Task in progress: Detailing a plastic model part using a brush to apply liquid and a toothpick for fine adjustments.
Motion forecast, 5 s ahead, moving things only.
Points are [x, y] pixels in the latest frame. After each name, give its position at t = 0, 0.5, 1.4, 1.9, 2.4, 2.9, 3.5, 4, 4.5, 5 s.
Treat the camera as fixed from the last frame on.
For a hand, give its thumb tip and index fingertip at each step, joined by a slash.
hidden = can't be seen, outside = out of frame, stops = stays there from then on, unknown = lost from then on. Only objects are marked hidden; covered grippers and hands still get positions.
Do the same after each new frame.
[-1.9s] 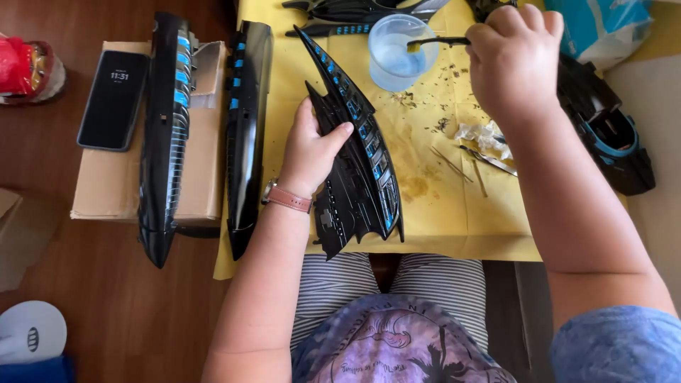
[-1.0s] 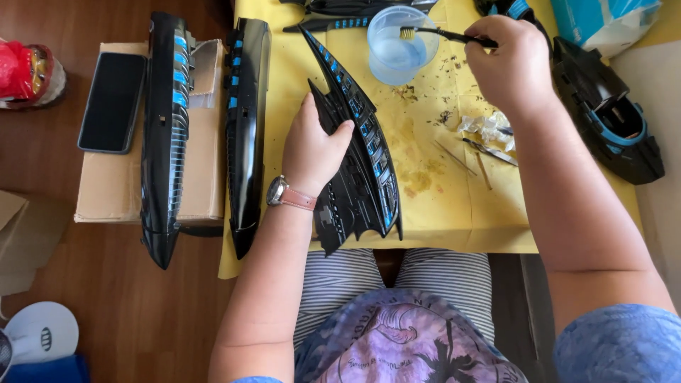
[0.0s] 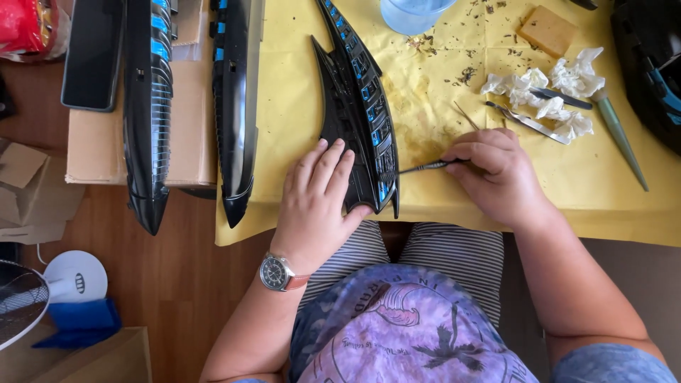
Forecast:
black and blue wing-shaped model part: [362, 115] [362, 115] [363, 116] [362, 115] [363, 115] [363, 116] [362, 115] [362, 111] [371, 127] [371, 127]
black toothbrush: [434, 165] [432, 176] [430, 177] [438, 162] [438, 151] [442, 168] [442, 169] [477, 143] [489, 141] [498, 140]
clear bluish plastic cup: [415, 9] [415, 9] [415, 9] [415, 9] [415, 9] [415, 9] [415, 9] [415, 9] [415, 9] outside
left hand: [369, 207]/[351, 153] [369, 207]/[350, 154] [370, 206]/[351, 154] [371, 206]/[351, 153] [370, 205]/[352, 153] [370, 206]/[353, 153] [371, 206]/[353, 155] [390, 209]/[357, 144] [411, 70]/outside outside
right hand: [447, 163]/[446, 158] [447, 170]/[445, 168] [443, 171]/[441, 167] [456, 159]/[456, 154] [454, 146]/[455, 146] [457, 163]/[458, 159] [461, 165]/[460, 163] [489, 147]/[495, 143] [498, 145]/[503, 142] [508, 146]/[514, 142]

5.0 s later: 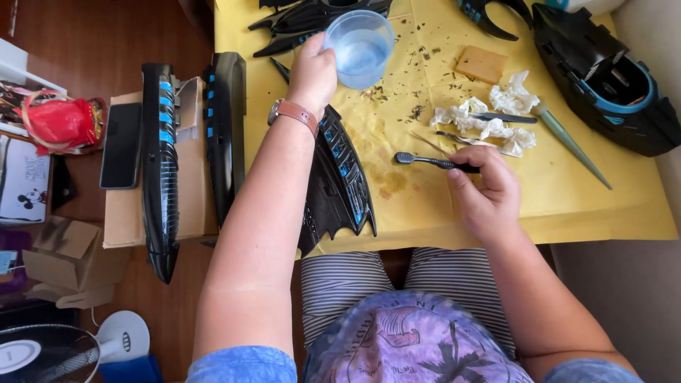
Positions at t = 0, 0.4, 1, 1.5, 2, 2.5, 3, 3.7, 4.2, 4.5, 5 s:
black toothbrush: [443, 163] [443, 164] [444, 119] [407, 47] [395, 156] [392, 167] [395, 162] [388, 141] [388, 144] [384, 134] [379, 131]
clear bluish plastic cup: [359, 49] [369, 58] [372, 63] stops
left hand: [326, 53]/[345, 38] [331, 61]/[355, 52] [328, 121]/[315, 88] [326, 221]/[320, 190] [329, 223]/[318, 190] [330, 223]/[318, 189] [331, 223]/[320, 189] [335, 242]/[326, 193] stops
right hand: [452, 167]/[457, 163] [453, 167]/[456, 163] [462, 128]/[467, 122] [453, 41]/[445, 50] [407, 158]/[406, 153] [406, 169]/[404, 166] [411, 164]/[409, 161] [404, 144]/[397, 138] [401, 146]/[396, 141] [399, 138]/[394, 130] [394, 136]/[386, 129]

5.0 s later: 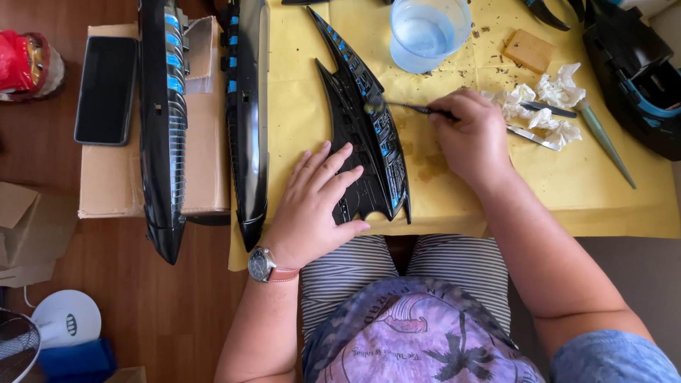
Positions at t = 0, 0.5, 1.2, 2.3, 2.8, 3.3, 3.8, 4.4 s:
black toothbrush: [421, 109] [426, 108] [468, 31] [413, 100] [417, 94] [415, 97] [570, 78] [573, 71]
right hand: [438, 116]/[430, 108] [441, 114]/[437, 106] [495, 43]/[488, 32] [428, 109]/[422, 99] [436, 104]/[429, 94] [432, 107]/[426, 97] [581, 105]/[585, 94] [594, 87]/[592, 78]

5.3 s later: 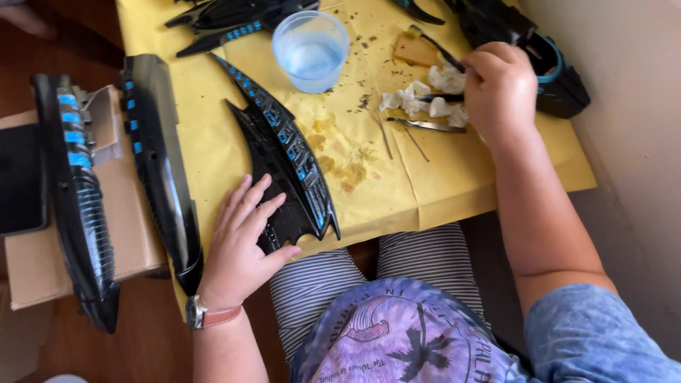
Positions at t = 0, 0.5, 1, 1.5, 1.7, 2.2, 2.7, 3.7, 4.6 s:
thin wooden toothpick: [383, 135] [383, 135] [383, 135] [381, 118] [383, 129] [390, 152] [376, 140] [337, 195] [334, 210]
left hand: [298, 246]/[285, 198] [298, 245]/[284, 197] [295, 237]/[282, 196] [297, 239]/[280, 198] [294, 237]/[279, 198] [291, 204]/[288, 181] stops
right hand: [478, 64]/[465, 60] [444, 127]/[445, 128] [395, 140]/[410, 153] [401, 134]/[406, 138] [403, 138]/[395, 141] [398, 141]/[390, 150] [370, 141]/[366, 150] [339, 193]/[342, 191] [334, 207]/[341, 208]

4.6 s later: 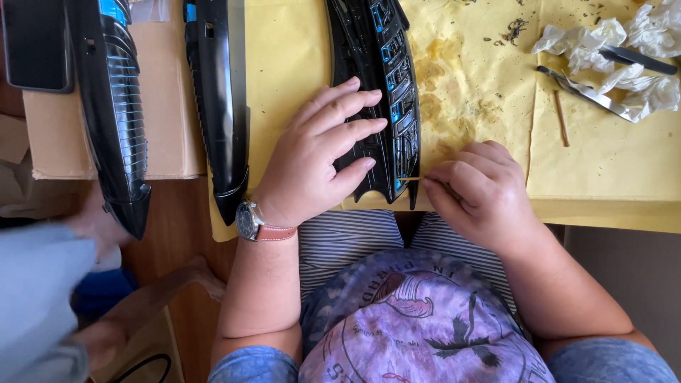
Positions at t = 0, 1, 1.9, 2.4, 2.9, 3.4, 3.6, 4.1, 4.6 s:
thin wooden toothpick: [426, 178] [425, 181] [426, 183] [425, 177] [426, 176] [426, 182] [426, 183] [435, 170] [450, 173]
left hand: [373, 153]/[384, 125] [373, 153]/[384, 125] [372, 152]/[383, 123] [373, 153]/[384, 125] [373, 153]/[384, 125] [372, 153]/[383, 124] [372, 153]/[383, 125] [372, 153]/[383, 124] [402, 182]/[392, 115]
right hand: [425, 174]/[435, 178] [422, 177]/[434, 182] [424, 179]/[432, 184] [426, 174]/[434, 178] [427, 172]/[435, 178] [427, 177]/[435, 183] [427, 178]/[434, 184] [437, 173]/[441, 175] [454, 184]/[445, 176]

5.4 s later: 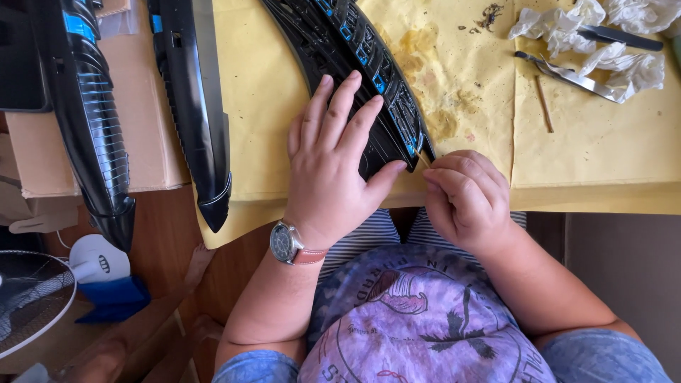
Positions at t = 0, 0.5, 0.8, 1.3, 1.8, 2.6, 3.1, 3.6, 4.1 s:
thin wooden toothpick: [428, 165] [427, 164] [427, 165] [428, 165] [428, 163] [427, 162] [427, 164] [435, 154] [441, 167]
right hand: [434, 176]/[431, 172] [434, 176]/[432, 172] [436, 177]/[432, 172] [439, 175]/[434, 172] [437, 174]/[433, 172] [437, 173]/[432, 171] [437, 173]/[432, 171] [448, 166]/[444, 163] [438, 165]/[438, 159]

